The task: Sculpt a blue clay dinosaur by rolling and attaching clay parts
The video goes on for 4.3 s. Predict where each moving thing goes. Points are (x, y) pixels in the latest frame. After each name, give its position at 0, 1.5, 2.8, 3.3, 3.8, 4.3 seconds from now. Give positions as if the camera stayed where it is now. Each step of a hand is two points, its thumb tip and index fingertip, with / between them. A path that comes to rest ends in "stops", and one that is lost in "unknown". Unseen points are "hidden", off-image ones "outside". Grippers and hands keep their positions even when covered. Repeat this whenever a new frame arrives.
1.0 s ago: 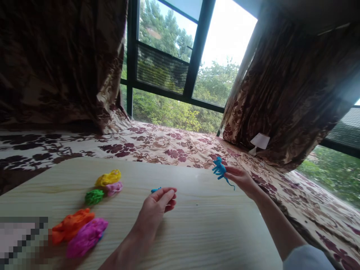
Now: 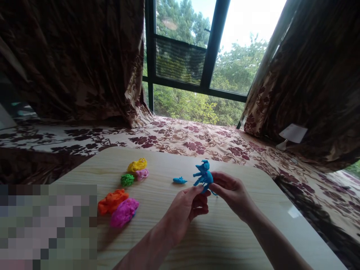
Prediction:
left hand: (203, 186)/(209, 193) (201, 183)/(201, 181) (202, 184)/(203, 183) (201, 184)/(202, 181) (197, 181)/(198, 183) (196, 181)/(199, 185)

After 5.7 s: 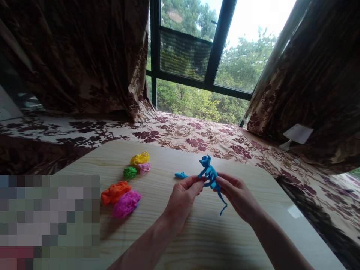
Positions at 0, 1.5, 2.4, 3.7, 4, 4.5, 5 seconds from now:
blue clay dinosaur: (210, 173) (259, 175) stops
small blue clay lump: (181, 175) (181, 175) (181, 175) (183, 177) (190, 180) (209, 197) (213, 200)
left hand: (205, 180)/(208, 177) (206, 183)/(205, 180) (212, 198)/(207, 190) (183, 178)/(187, 174) (195, 183)/(196, 183) (210, 188)/(215, 203) (211, 190)/(214, 204)
right hand: (218, 178)/(209, 173) (267, 172)/(263, 164) (236, 182)/(229, 176) (227, 186)/(223, 183) (228, 185)/(222, 181) (215, 202)/(211, 200) (215, 206)/(210, 200)

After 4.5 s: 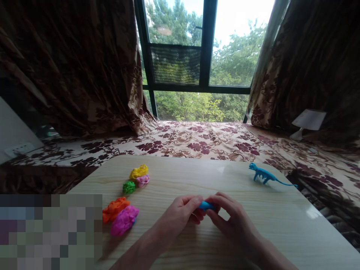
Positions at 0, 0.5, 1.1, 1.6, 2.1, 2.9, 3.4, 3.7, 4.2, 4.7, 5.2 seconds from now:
small blue clay lump: (206, 205) (209, 208) (207, 203) (205, 203) (206, 202) (206, 206) (210, 207) (206, 204) (206, 203) (207, 202) (208, 217)
left hand: (202, 197)/(209, 212) (203, 199)/(210, 214) (207, 204)/(211, 203) (205, 198)/(212, 207) (211, 202)/(217, 204) (207, 200)/(209, 204) (207, 203)/(208, 204) (207, 201)/(213, 205) (209, 205)/(209, 203) (204, 198)/(209, 200) (207, 211)/(215, 207)
right hand: (211, 211)/(206, 209) (211, 216)/(205, 209) (214, 208)/(212, 205) (212, 210)/(206, 203) (213, 210)/(206, 201) (213, 212)/(207, 203) (213, 212)/(205, 205) (211, 213)/(207, 203) (212, 211)/(207, 200) (213, 208)/(212, 203) (210, 219)/(205, 202)

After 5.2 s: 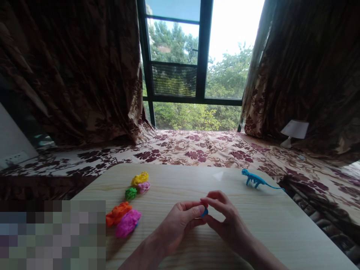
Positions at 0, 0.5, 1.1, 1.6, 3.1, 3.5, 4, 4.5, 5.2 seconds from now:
small blue clay lump: (205, 212) (232, 250) hidden hidden hidden hidden hidden hidden hidden
left hand: (204, 208)/(210, 206) (186, 264)/(183, 233) outside/(178, 242) outside/(179, 241) outside/(180, 240) outside/(181, 237) unknown
right hand: (207, 216)/(203, 201) (238, 254)/(231, 248) outside/(231, 246) (232, 255)/(231, 238) outside/(244, 247) outside/(218, 261) outside/(239, 267) (220, 254)/(221, 236) (211, 258)/(214, 236)

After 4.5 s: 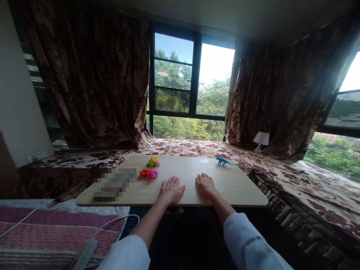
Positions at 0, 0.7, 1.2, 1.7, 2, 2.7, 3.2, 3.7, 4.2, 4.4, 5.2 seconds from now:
right hand: (197, 181)/(198, 177) (193, 182)/(195, 176) (197, 196)/(196, 187) (207, 184)/(208, 178) (202, 193)/(202, 185) (200, 194)/(199, 186) (197, 186)/(198, 180) (197, 180)/(199, 175) (197, 186)/(197, 179) (197, 184)/(199, 176) (194, 188)/(195, 181)

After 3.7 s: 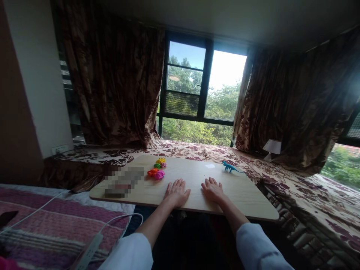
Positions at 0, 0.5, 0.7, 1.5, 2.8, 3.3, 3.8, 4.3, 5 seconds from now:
right hand: (202, 184)/(205, 179) (202, 190)/(203, 183) (202, 188)/(204, 180) (199, 192)/(200, 185) (199, 192)/(199, 185) (200, 186)/(201, 181) (197, 193)/(198, 186) (195, 203)/(196, 191) (195, 201)/(196, 189)

